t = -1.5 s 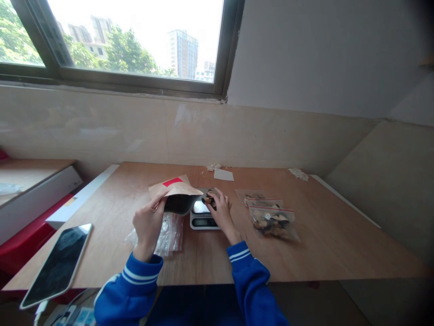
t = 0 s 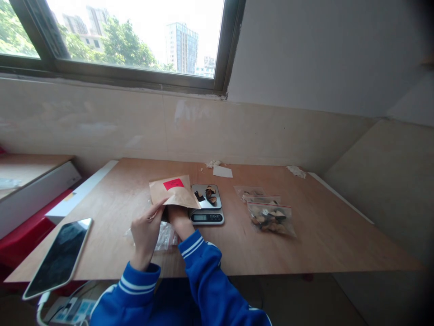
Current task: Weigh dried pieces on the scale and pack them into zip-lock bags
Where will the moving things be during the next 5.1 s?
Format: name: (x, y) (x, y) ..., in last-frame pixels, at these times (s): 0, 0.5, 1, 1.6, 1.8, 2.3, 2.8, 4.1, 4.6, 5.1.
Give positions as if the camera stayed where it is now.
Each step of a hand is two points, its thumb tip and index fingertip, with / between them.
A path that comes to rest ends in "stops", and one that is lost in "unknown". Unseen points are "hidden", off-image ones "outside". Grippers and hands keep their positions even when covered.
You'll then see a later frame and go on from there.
left hand: (161, 207)/(164, 199) (161, 205)/(162, 197) (152, 194)/(152, 188) (154, 195)/(154, 189) (154, 197)/(154, 190) (157, 197)/(157, 191) (158, 205)/(158, 197) (160, 207)/(162, 199) stops
right hand: (164, 202)/(162, 195) (172, 208)/(164, 201) (210, 202)/(210, 200) (215, 196)/(213, 195) (217, 202)/(214, 201) (198, 215)/(186, 209) (166, 204)/(162, 195) (161, 205)/(162, 194) (165, 203)/(166, 193) (171, 207)/(168, 195)

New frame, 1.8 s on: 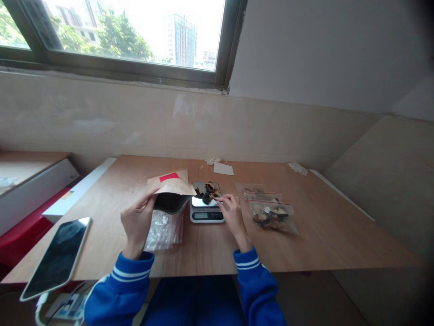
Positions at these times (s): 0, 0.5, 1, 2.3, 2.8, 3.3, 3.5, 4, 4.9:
brown paper pouch with red label: (170, 188) (171, 189) (171, 189) (173, 192) (173, 192) (174, 191) (173, 191) (173, 190) (165, 165)
cup-shaped dried peel piece: hidden hidden hidden hidden hidden hidden hidden (180, 209) (204, 197)
left hand: (153, 196)/(153, 189) (156, 196)/(157, 189) (157, 203)/(158, 196) (160, 206)/(162, 198) (162, 206)/(164, 198) (160, 205)/(162, 197) (161, 203)/(161, 195) (160, 194)/(160, 188) (157, 175)/(148, 162)
right hand: (219, 200)/(215, 199) (199, 215)/(187, 209) (166, 202)/(162, 193) (161, 203)/(162, 192) (165, 202)/(166, 191) (171, 206)/(168, 193) (174, 210)/(171, 198) (189, 216)/(187, 213) (204, 208)/(199, 197)

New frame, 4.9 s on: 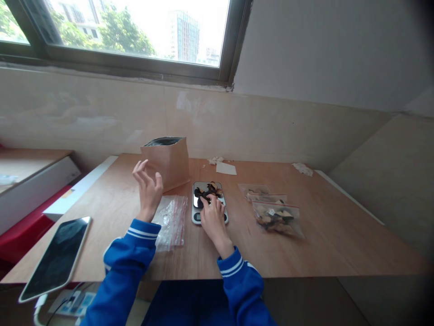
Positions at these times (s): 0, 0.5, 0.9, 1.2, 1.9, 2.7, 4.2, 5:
cup-shaped dried peel piece: (207, 198) (217, 200) stops
curled dried peel piece: hidden hidden hidden hidden (210, 186) (229, 188) (237, 213) (237, 214)
left hand: (159, 175)/(149, 161) (172, 219)/(173, 218) (178, 220)/(174, 227) (178, 220)/(175, 228) (177, 220)/(175, 227) (177, 220)/(175, 228) (177, 222)/(175, 229) (162, 150)/(157, 139)
right hand: (207, 209)/(202, 197) (236, 223)/(234, 215) (235, 220)/(232, 217) (230, 217)/(226, 214) (209, 194)/(206, 191) (229, 187)/(228, 187) (240, 211)/(238, 208) (221, 184)/(217, 181)

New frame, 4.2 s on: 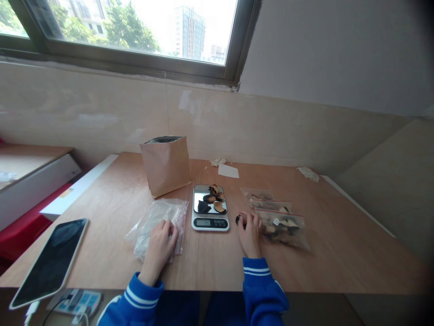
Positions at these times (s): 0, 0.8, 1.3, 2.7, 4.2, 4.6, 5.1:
brown paper pouch with red label: (166, 166) (166, 166) (172, 168) (175, 183) (180, 184) (171, 174) (165, 167)
curled dried peel piece: hidden hidden (219, 179) hidden hidden (240, 214) (240, 214)
left hand: (176, 227)/(174, 234) (162, 153)/(157, 141) (162, 148)/(159, 145) (158, 181)/(158, 185) (168, 182)/(167, 184) (147, 155)/(153, 161) (159, 201)/(157, 203)
right hand: (242, 218)/(239, 214) (223, 188)/(219, 185) (218, 180)/(218, 178) (201, 192)/(197, 189) (191, 190)/(184, 190) (228, 192)/(224, 187) (242, 233)/(233, 225)

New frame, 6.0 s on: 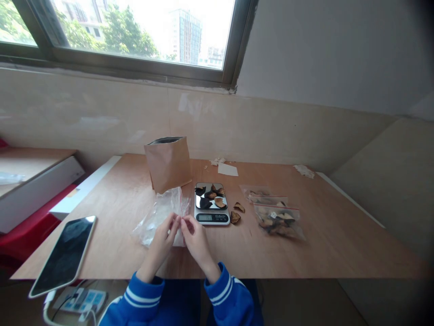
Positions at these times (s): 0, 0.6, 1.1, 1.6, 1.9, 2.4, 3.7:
clear zip-lock bag with red seal: (168, 208) (173, 216) (190, 206) stops
handful of dark and orange dried pieces: (212, 193) (212, 193) (212, 193) (212, 193) (211, 195) (213, 197) (187, 192)
cup-shaped dried peel piece: (220, 202) (220, 202) (218, 193) (191, 209) (190, 210) (190, 204) hidden
left hand: (181, 220)/(180, 227) (167, 213)/(168, 221) (188, 204)/(188, 211) (184, 203)/(187, 196) (183, 199)/(187, 195) (182, 196)/(186, 199) (181, 192)/(186, 195)
right hand: (182, 219)/(178, 224) (220, 206)/(218, 200) (219, 197)/(215, 198) (217, 188)/(209, 185) (211, 190)/(207, 186) (211, 197)/(209, 191) (191, 182)/(189, 177)

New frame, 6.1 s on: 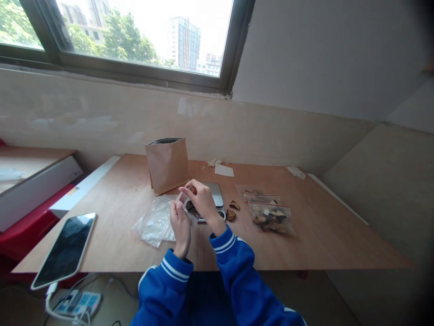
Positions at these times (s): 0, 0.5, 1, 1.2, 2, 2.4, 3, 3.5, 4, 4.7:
clear zip-lock bag with red seal: (191, 209) (191, 207) (190, 202) (198, 205) (209, 227) (206, 218) (202, 212) (207, 213) (208, 215) (204, 219)
right hand: (181, 186)/(184, 192) (190, 198)/(189, 186) (187, 214)/(193, 194) (206, 205)/(199, 194) (211, 220)/(197, 220) (221, 217)/(219, 219) (223, 214)/(219, 202) (230, 204)/(220, 203) (230, 208)/(223, 205) (225, 209)/(222, 209)

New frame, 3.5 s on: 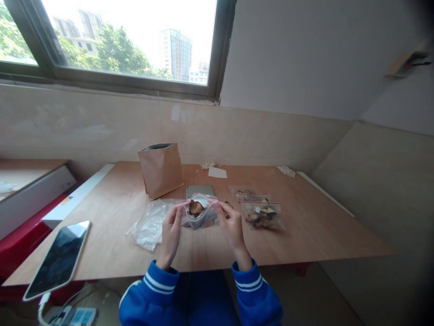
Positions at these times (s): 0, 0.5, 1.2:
left hand: (181, 207)/(187, 204) (181, 208)/(187, 206) (178, 209)/(179, 209)

